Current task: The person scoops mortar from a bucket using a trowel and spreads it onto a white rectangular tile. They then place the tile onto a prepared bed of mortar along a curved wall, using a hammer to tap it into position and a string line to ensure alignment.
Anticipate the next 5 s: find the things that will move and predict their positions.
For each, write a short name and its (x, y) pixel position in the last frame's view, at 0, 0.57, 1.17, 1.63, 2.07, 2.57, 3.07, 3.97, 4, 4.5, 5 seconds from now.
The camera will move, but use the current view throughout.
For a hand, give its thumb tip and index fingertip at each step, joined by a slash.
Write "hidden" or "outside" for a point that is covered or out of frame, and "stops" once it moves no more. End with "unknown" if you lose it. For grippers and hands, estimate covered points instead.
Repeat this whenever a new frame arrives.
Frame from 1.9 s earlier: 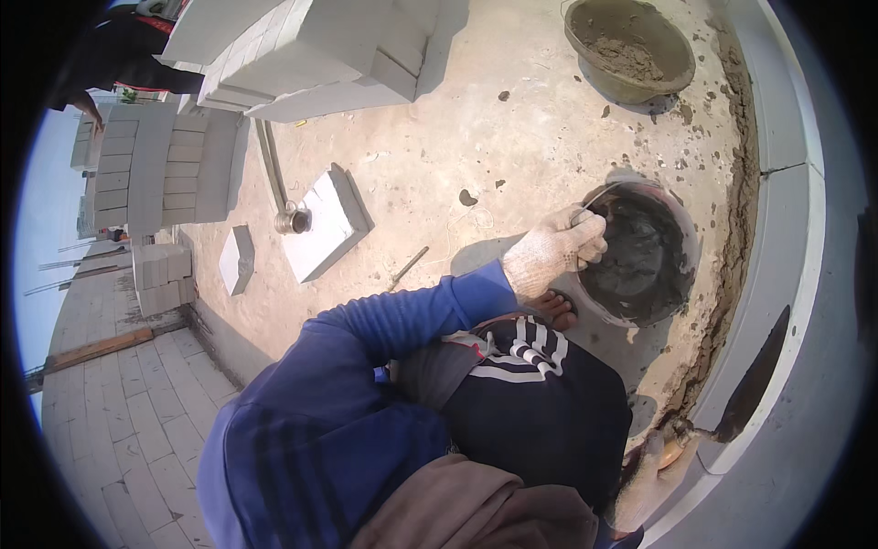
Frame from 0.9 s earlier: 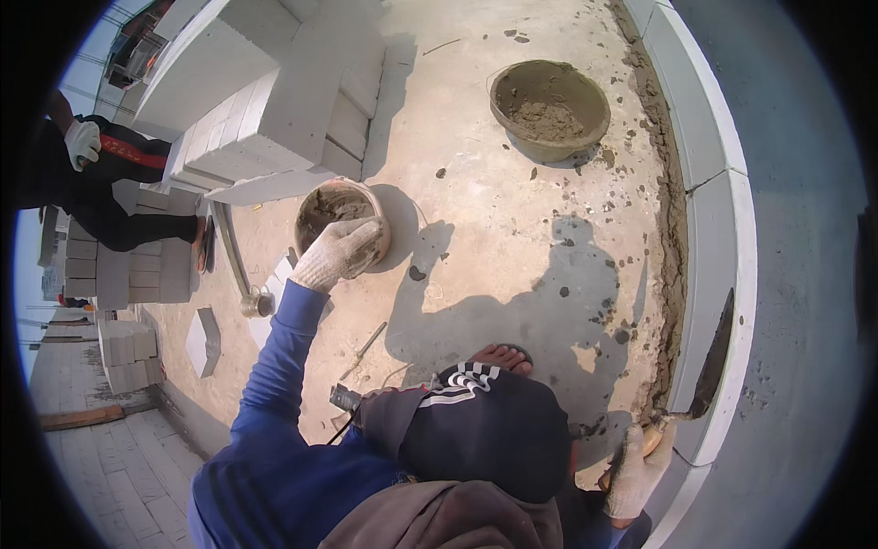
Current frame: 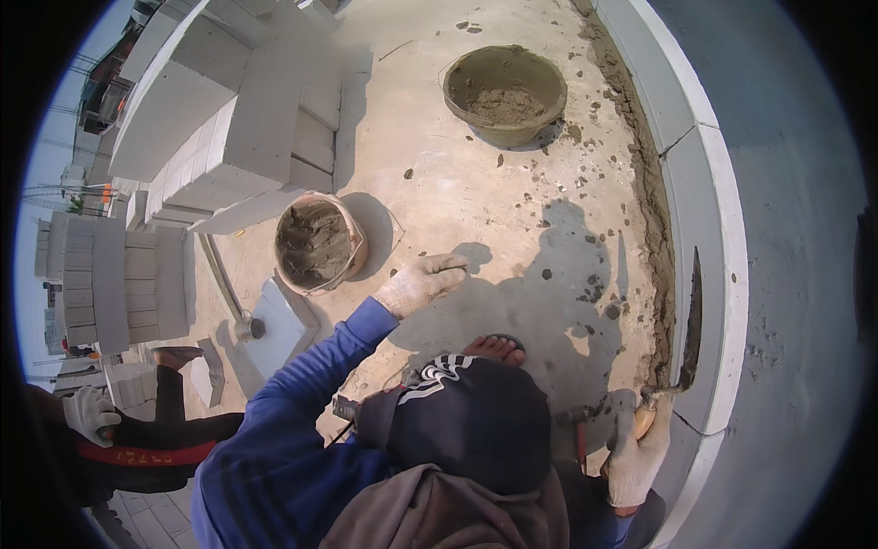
wooden-handled trowel: (690, 343) (683, 340) hidden hidden hidden hidden (719, 544) (535, 537) (542, 540) (682, 361) (632, 234)
small white rectangular block: hidden hidden hidden hidden hidden hidden outside outside outside (676, 496) (512, 295)
left hand: (460, 277)/(464, 266) (476, 321)/(486, 316) (504, 345)/(503, 297) (511, 348)/(510, 299) (521, 336)/(517, 294) (569, 362)/(565, 310) (695, 261)/(687, 216) (646, 310)/(641, 285) (640, 310)/(634, 286) (620, 296)/(610, 306) (506, 297)/(498, 252)
right hand: (628, 409)/(641, 393) (619, 375)/(643, 351) (544, 323)/(566, 296) (540, 325)/(560, 300) (542, 340)/(560, 316) (582, 393)/(598, 370) (648, 545)/(673, 542) (504, 527)/(509, 532) (512, 530)/(521, 536) (632, 431)/(661, 411) (617, 311)/(642, 303)

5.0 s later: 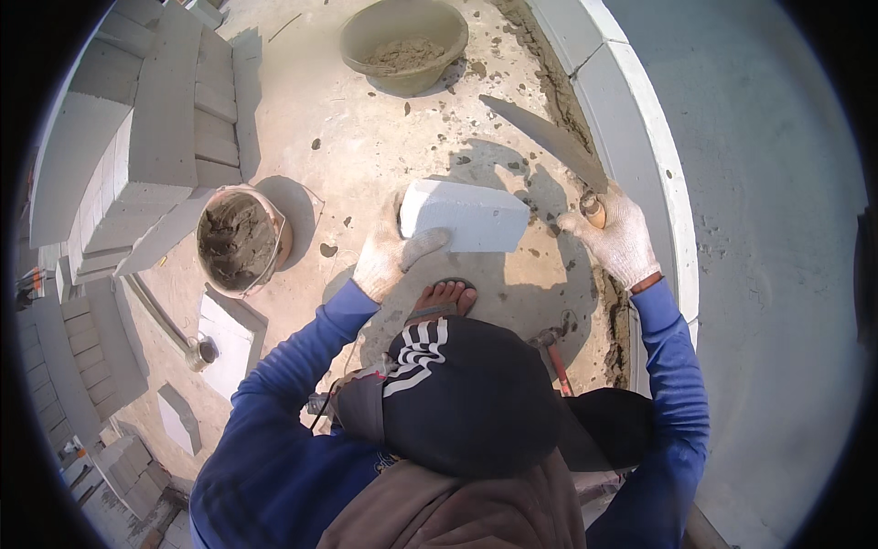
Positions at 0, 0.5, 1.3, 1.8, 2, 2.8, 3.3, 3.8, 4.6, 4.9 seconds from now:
wooden-handled trowel: (560, 148) (448, 140) (254, 241) (268, 246) (262, 231) (440, 212) (383, 256) (386, 238) (472, 210) (430, 236)
small white rectangular block: (464, 217) (267, 251) (254, 334) (252, 348) (251, 353) (309, 244) (321, 248) (313, 250) (333, 202) (338, 217)
left hand: (447, 236)/(427, 195) (343, 292)/(307, 243) (347, 331)/(317, 300) (349, 321)/(311, 288) (341, 320)/(305, 292) (334, 284)/(304, 254) (354, 284)/(315, 250) (360, 284)/(321, 246) (341, 209)/(325, 191) (302, 202)/(340, 186)
right hand: (563, 224)/(584, 213) (488, 176)/(496, 164) (267, 211)/(268, 208) (287, 227)/(291, 213) (289, 223)/(298, 215) (478, 245)/(481, 229) (444, 268)/(446, 249) (452, 253)/(452, 230) (496, 258)/(497, 252) (472, 273)/(469, 263)

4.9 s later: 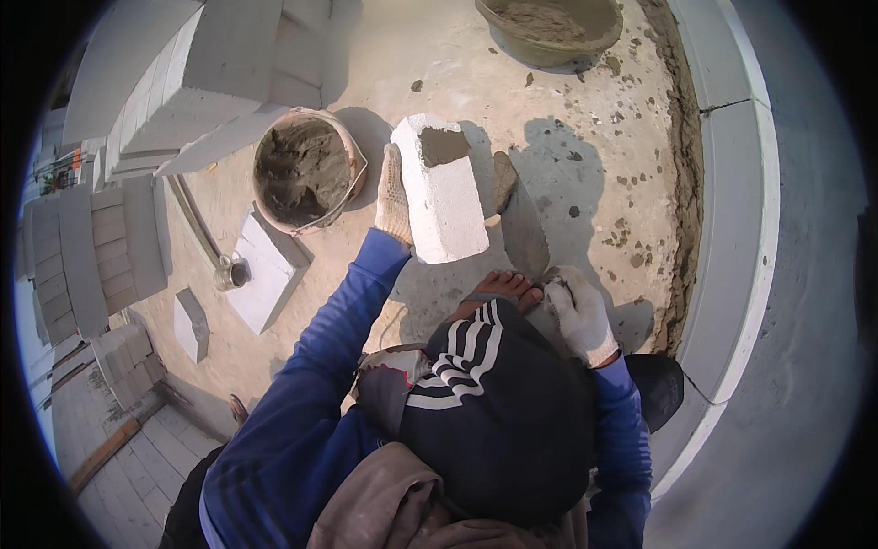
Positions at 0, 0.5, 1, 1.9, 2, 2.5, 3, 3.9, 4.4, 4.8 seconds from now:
wooden-handled trowel: (524, 231) (507, 278) (500, 241) (496, 220) (496, 204) (516, 179) (518, 215) (333, 193) (405, 142) (592, 223)
small white rectangular block: (440, 188) (446, 180) (451, 181) (448, 186) (446, 191) (446, 204) (445, 183) (429, 229) (420, 200) (464, 174)
left hand: (390, 149)/(437, 141) (406, 140)/(442, 132) (422, 134)/(446, 135) (420, 140)/(446, 137) (420, 148)/(444, 141) (413, 156)/(444, 149) (434, 177)/(397, 146) (449, 261)/(413, 210) (432, 222)/(397, 187) (401, 170)/(419, 166)
right hand: (556, 286)/(554, 272) (559, 321)/(566, 305) (573, 270)/(571, 254) (554, 271)/(567, 261) (550, 256)/(564, 247) (547, 232)/(557, 227) (560, 283)/(567, 263) (337, 170)/(342, 163) (475, 156)/(478, 152) (605, 289)/(597, 277)

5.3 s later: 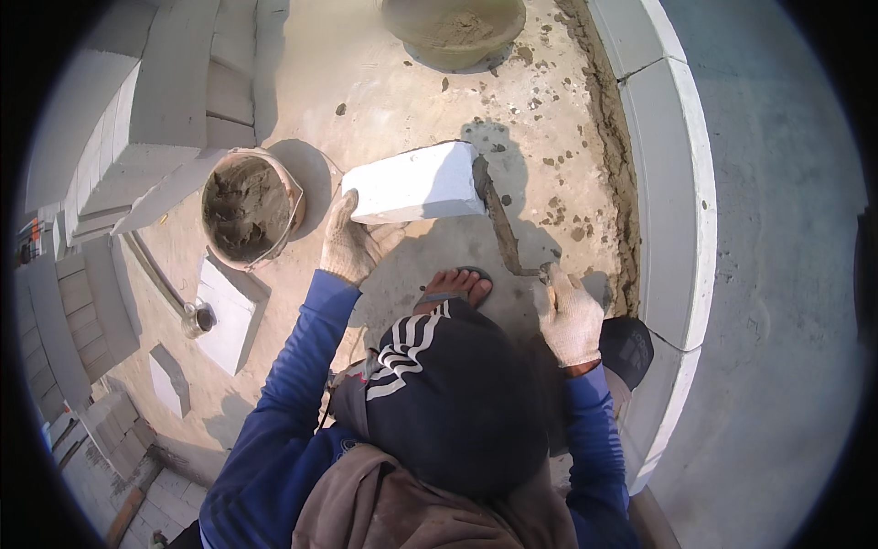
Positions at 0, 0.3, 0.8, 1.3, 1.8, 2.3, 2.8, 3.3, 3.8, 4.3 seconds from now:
wooden-handled trowel: (501, 226) (493, 202) (435, 224) (460, 208) (440, 211) (451, 192) (455, 211) (454, 205) (454, 205) hidden
small white rectangular block: (414, 184) (417, 196) (386, 177) (378, 166) (365, 166) (377, 178) (469, 152) (733, 293) (699, 493) (653, 525)
left hand: (349, 189)/(384, 186) (351, 200)/(387, 197) (318, 194)/(355, 180) (321, 185)/(337, 171) (304, 190)/(335, 175) (316, 194)/(345, 182) (412, 161)/(421, 157) (702, 216)/(682, 237) (685, 478)/(734, 478) (648, 521)/(676, 522)
right hand: (541, 285)/(550, 264) (533, 264)/(540, 244) (467, 248)/(480, 239) (502, 267)/(515, 249) (494, 264)/(499, 249) (488, 236)/(497, 223) (495, 242)/(513, 214) (680, 296)/(716, 279) (681, 493)/(707, 500) (585, 509)/(586, 521)

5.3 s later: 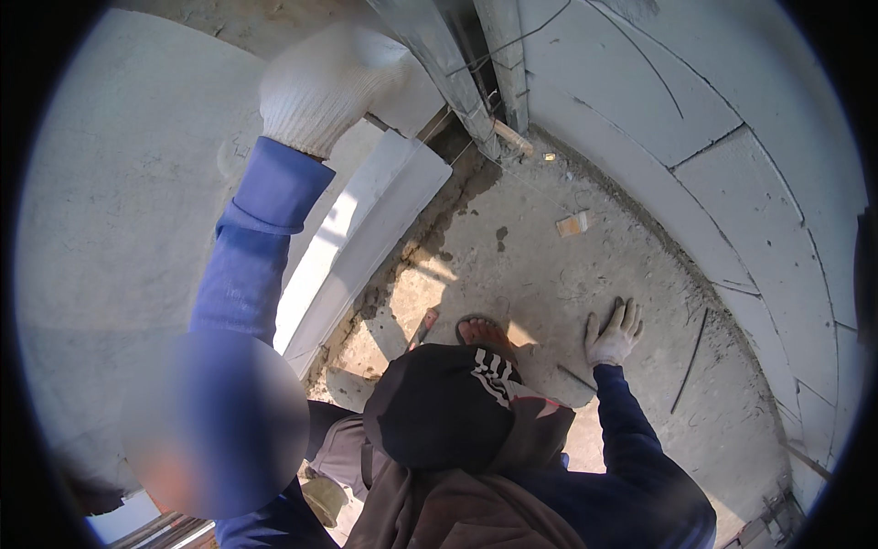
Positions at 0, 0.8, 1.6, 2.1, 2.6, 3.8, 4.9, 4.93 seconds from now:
small white rectangular block: (405, 93) (420, 93) (442, 113) (456, 127) (457, 131) (426, 113) (440, 111) (440, 111)
red-handled hammer: (423, 329) (423, 329) (423, 329) (423, 329) (423, 329) (423, 329) (508, 212) (509, 203)
left hand: (406, 70)/(355, 32) (381, 57)/(363, 66) (417, 61)/(408, 66) (439, 97)/(431, 96) (440, 98)/(433, 104) (385, 197)/(376, 167) (408, 172)/(380, 130) (413, 167)/(386, 124)

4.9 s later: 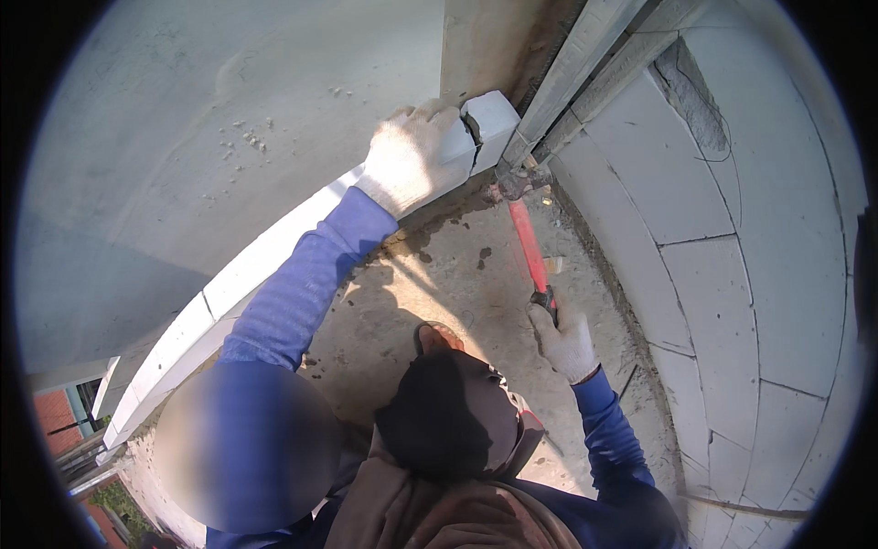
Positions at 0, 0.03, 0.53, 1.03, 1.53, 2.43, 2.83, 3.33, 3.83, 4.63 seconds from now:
red-handled hammer: (527, 236) (536, 229) (539, 138) (541, 128) (533, 128) (499, 320) stops
left hand: (459, 165)/(450, 115) (465, 163)/(458, 112) (476, 156)/(479, 108) (487, 142)/(484, 105) (491, 133)/(488, 104) (486, 144)/(480, 107) (485, 148)/(479, 107) (491, 145)/(486, 102) (489, 142)/(479, 108) (469, 283)/(459, 252)
right hand: (532, 313)/(534, 306) (537, 308)/(538, 302) (550, 216)/(556, 205) (551, 191)/(564, 192) (553, 187)/(568, 181) (510, 362)/(525, 342) (534, 206)/(535, 203) (574, 204)/(567, 198) (551, 203)/(545, 203) (546, 230)/(534, 240)

